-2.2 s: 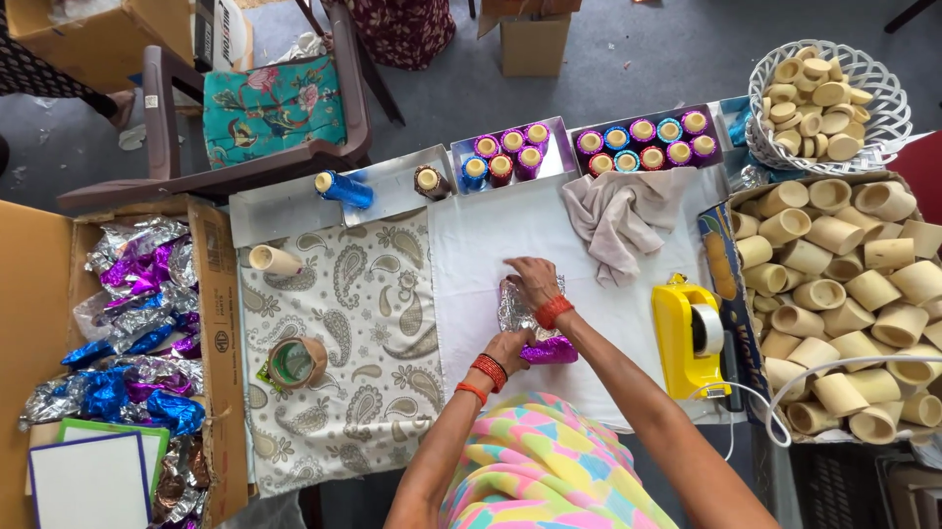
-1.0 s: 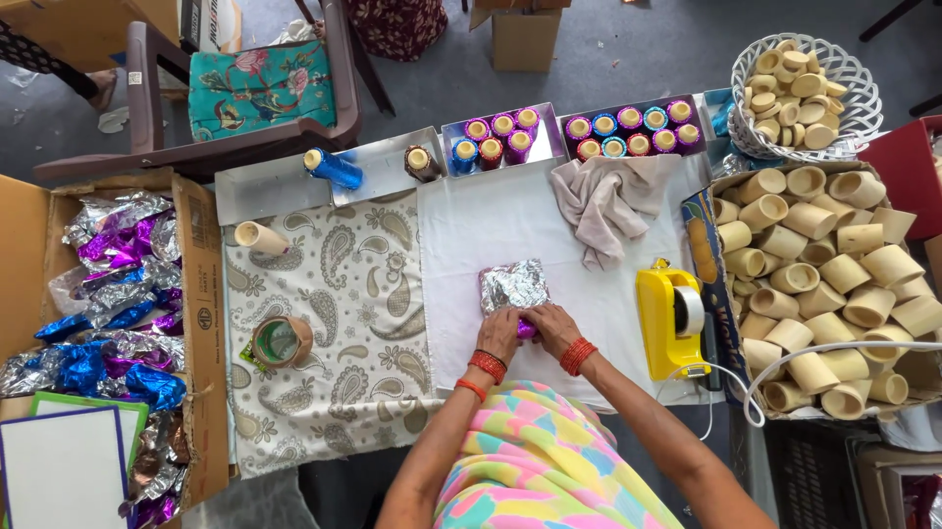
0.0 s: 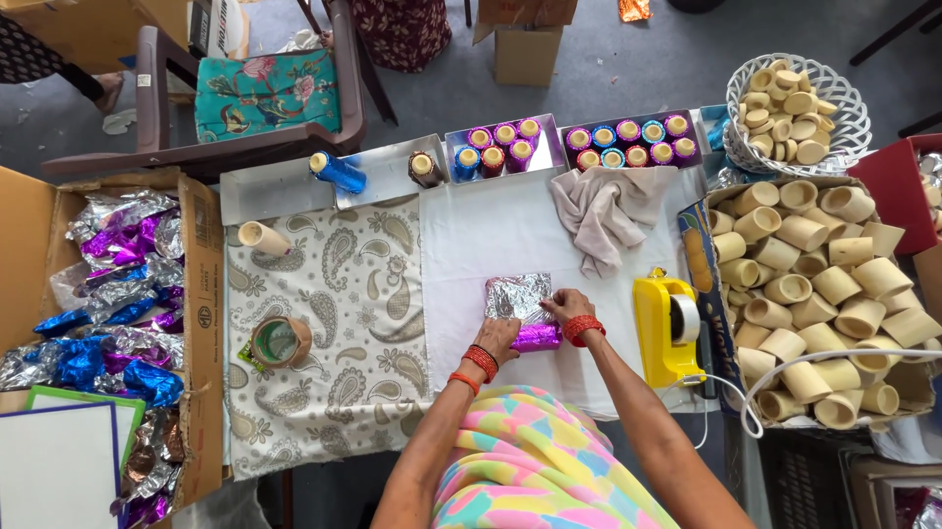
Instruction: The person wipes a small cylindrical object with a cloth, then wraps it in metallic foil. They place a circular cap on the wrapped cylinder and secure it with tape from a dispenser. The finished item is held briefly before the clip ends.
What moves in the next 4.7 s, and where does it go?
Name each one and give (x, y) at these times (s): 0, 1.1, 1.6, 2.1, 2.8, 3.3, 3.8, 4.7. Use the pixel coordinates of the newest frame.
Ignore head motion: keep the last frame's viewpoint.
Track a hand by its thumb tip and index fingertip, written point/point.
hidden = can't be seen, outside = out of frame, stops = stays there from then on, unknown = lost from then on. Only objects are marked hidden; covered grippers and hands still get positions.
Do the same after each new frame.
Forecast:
purple foil-wrapped cylinder: (530, 329) (512, 325) (510, 323) (510, 324) (516, 321) (516, 317) (513, 308) (507, 301)
left hand: (519, 353)/(515, 331) (509, 347)/(504, 324) (509, 339)/(502, 323) (512, 345)/(494, 329) (511, 344)/(512, 324) (513, 334)/(507, 314) (505, 328)/(502, 312) (499, 308)/(500, 294)
right hand: (538, 300)/(552, 309) (528, 338)/(519, 318) (528, 339)/(519, 317) (529, 344)/(523, 321) (529, 344)/(519, 315) (531, 330)/(520, 298) (520, 338)/(512, 310) (524, 306)/(506, 285)

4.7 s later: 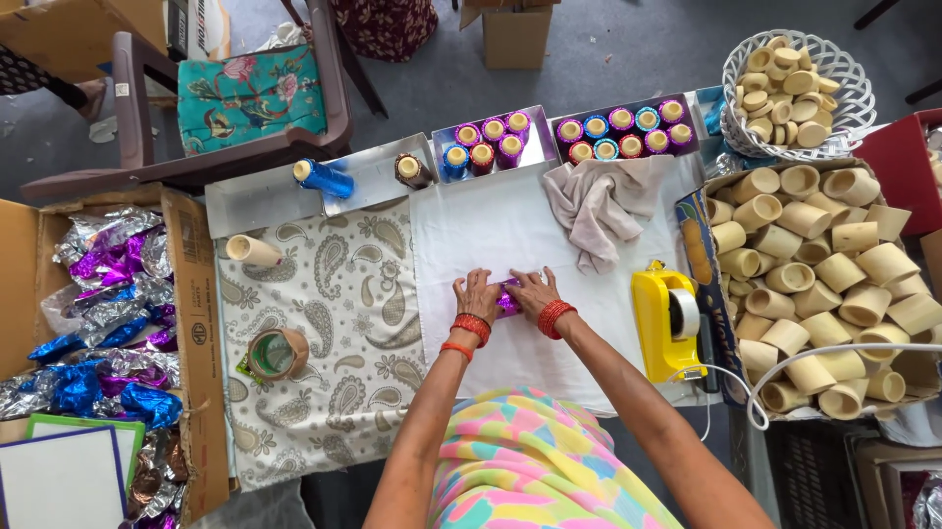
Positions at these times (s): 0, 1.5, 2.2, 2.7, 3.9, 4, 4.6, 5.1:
purple foil-wrapped cylinder: (506, 301) (508, 300) (500, 309) (508, 328) (540, 339) (542, 347) (555, 352) (553, 356)
left hand: (498, 309)/(498, 294) (499, 314)/(496, 291) (503, 322)/(494, 303) (505, 313)/(509, 323) (545, 379)/(547, 316) (549, 379)/(545, 321) (568, 378)/(544, 310) (567, 375)/(545, 314)
right hand: (524, 306)/(505, 285) (521, 313)/(503, 275) (522, 309)/(503, 293) (528, 330)/(509, 322) (544, 373)/(519, 394) (560, 371)/(541, 400) (562, 391)/(588, 375) (610, 364)/(620, 359)

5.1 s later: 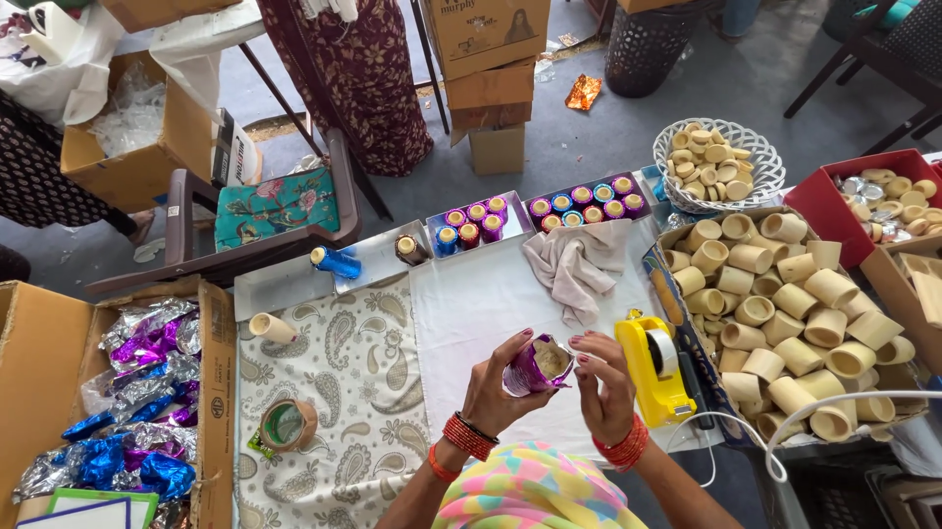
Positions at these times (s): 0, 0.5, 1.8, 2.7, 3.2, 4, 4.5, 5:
purple foil-wrapped cylinder: (537, 366) (537, 367) (538, 358) (543, 352) (530, 349) (516, 352) (521, 354) (525, 354)
left hand: (556, 391)/(527, 330) (555, 396)/(530, 337) (549, 385)/(540, 345) (556, 372)/(537, 330) (548, 368)/(523, 328) (533, 366)/(508, 332) (537, 370)/(513, 335) (543, 370)/(517, 334)
right hand: (585, 365)/(590, 355) (584, 364)/(569, 359) (549, 381)/(554, 361) (571, 331)/(568, 309) (706, 223)/(714, 213) (683, 165)/(695, 138) (722, 175)/(733, 159) (746, 189)/(733, 179)

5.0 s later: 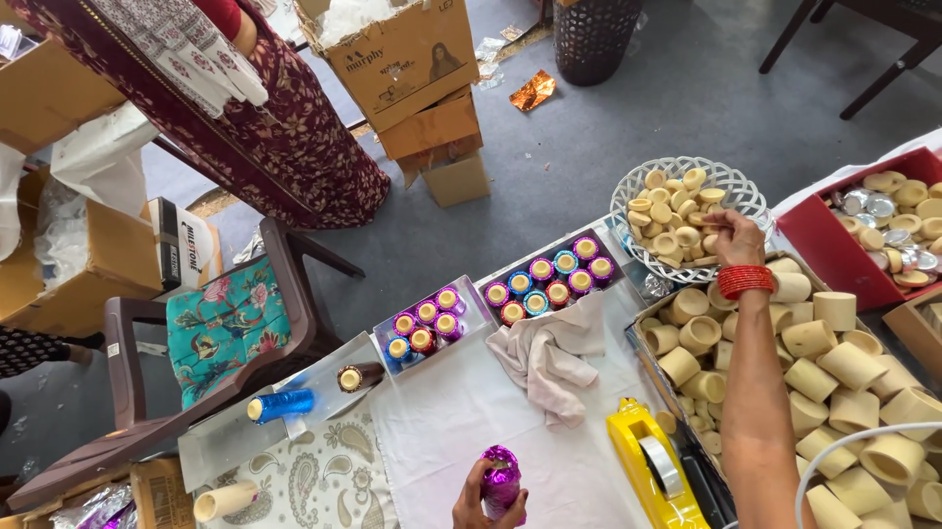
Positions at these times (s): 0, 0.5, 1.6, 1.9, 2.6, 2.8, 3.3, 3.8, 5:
purple foil-wrapped cylinder: (500, 480) (502, 485) (487, 515) outside outside outside outside stops
round wooden cap: hidden hidden (529, 366) outside outside outside outside outside outside
left hand: (524, 495)/(488, 458) (525, 500)/(490, 463) (512, 526)/(473, 497) outside/(467, 517) outside outside outside outside outside
right hand: (722, 231)/(704, 220) (670, 245)/(675, 222) (537, 381)/(540, 347) outside outside outside outside outside outside

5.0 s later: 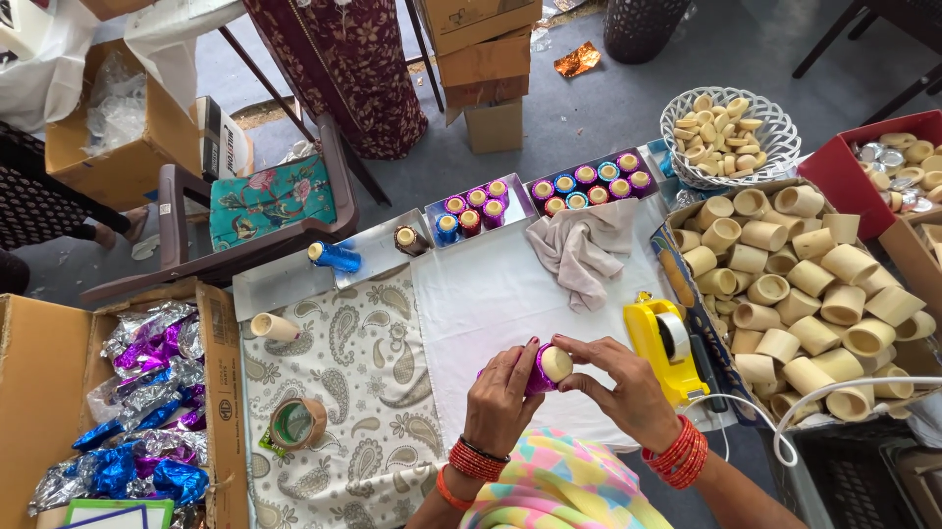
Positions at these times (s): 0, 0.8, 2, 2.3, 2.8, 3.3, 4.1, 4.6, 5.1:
purple foil-wrapped cylinder: (536, 370) (531, 371) (547, 381) (547, 381) (552, 386) (518, 359) (493, 335) (483, 332) (483, 331)
round wooden cap: (556, 363) (558, 367) (556, 360) (555, 359) (554, 383) (487, 322) (446, 305) (439, 313) (432, 321)
left hand: (540, 388)/(534, 340) (539, 389)/(538, 342) (568, 399)/(546, 336) (569, 401)/(546, 338) (563, 403)/(537, 354) (536, 366)/(509, 324) (484, 330)/(476, 305) (477, 330)/(469, 306) (478, 332)/(459, 309)
right hand: (564, 387)/(558, 338) (567, 381)/(551, 351) (573, 375)/(550, 359) (574, 377)/(552, 361) (621, 350)/(611, 325) (595, 360)/(587, 332) (542, 363)/(541, 330) (523, 364)/(533, 344) (518, 367)/(521, 337)

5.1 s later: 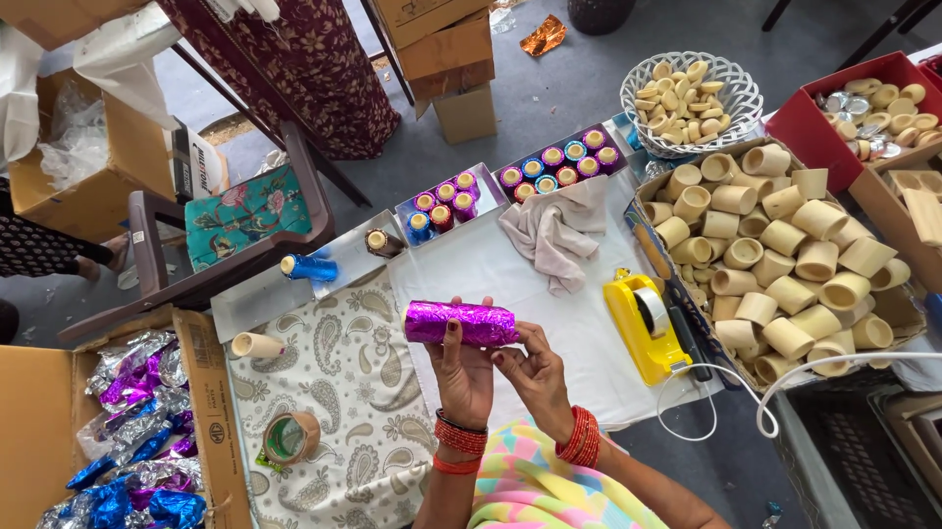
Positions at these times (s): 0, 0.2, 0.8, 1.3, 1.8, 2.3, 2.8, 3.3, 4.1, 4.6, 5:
purple foil-wrapped cylinder: (459, 325) (462, 325) (485, 333) (502, 332) (485, 324) (480, 324) (493, 330) (498, 331) (492, 328) (500, 334) (499, 332)
round wooden cap: (406, 320) (407, 321) (434, 315) (457, 305) (441, 306) (436, 309) (448, 310) (455, 309) (449, 307) (462, 310) (458, 314)
left hand: (453, 327)/(434, 305) (458, 330)/(430, 306) (481, 336)/(460, 304) (493, 335)/(482, 297) (481, 329)/(479, 299) (475, 330)/(466, 296) (494, 337)/(471, 294) (502, 339)/(478, 296) (492, 334)/(474, 296) (501, 340)/(486, 304) (499, 335)/(492, 313)
right hand: (498, 357)/(498, 327) (506, 347)/(498, 331) (520, 345)/(538, 296) (533, 353)/(542, 314) (535, 349)/(539, 341) (530, 355)/(531, 341) (537, 342)/(539, 315) (538, 341)/(544, 318) (535, 343)/(546, 317) (541, 350)/(549, 320) (542, 350)/(544, 325)

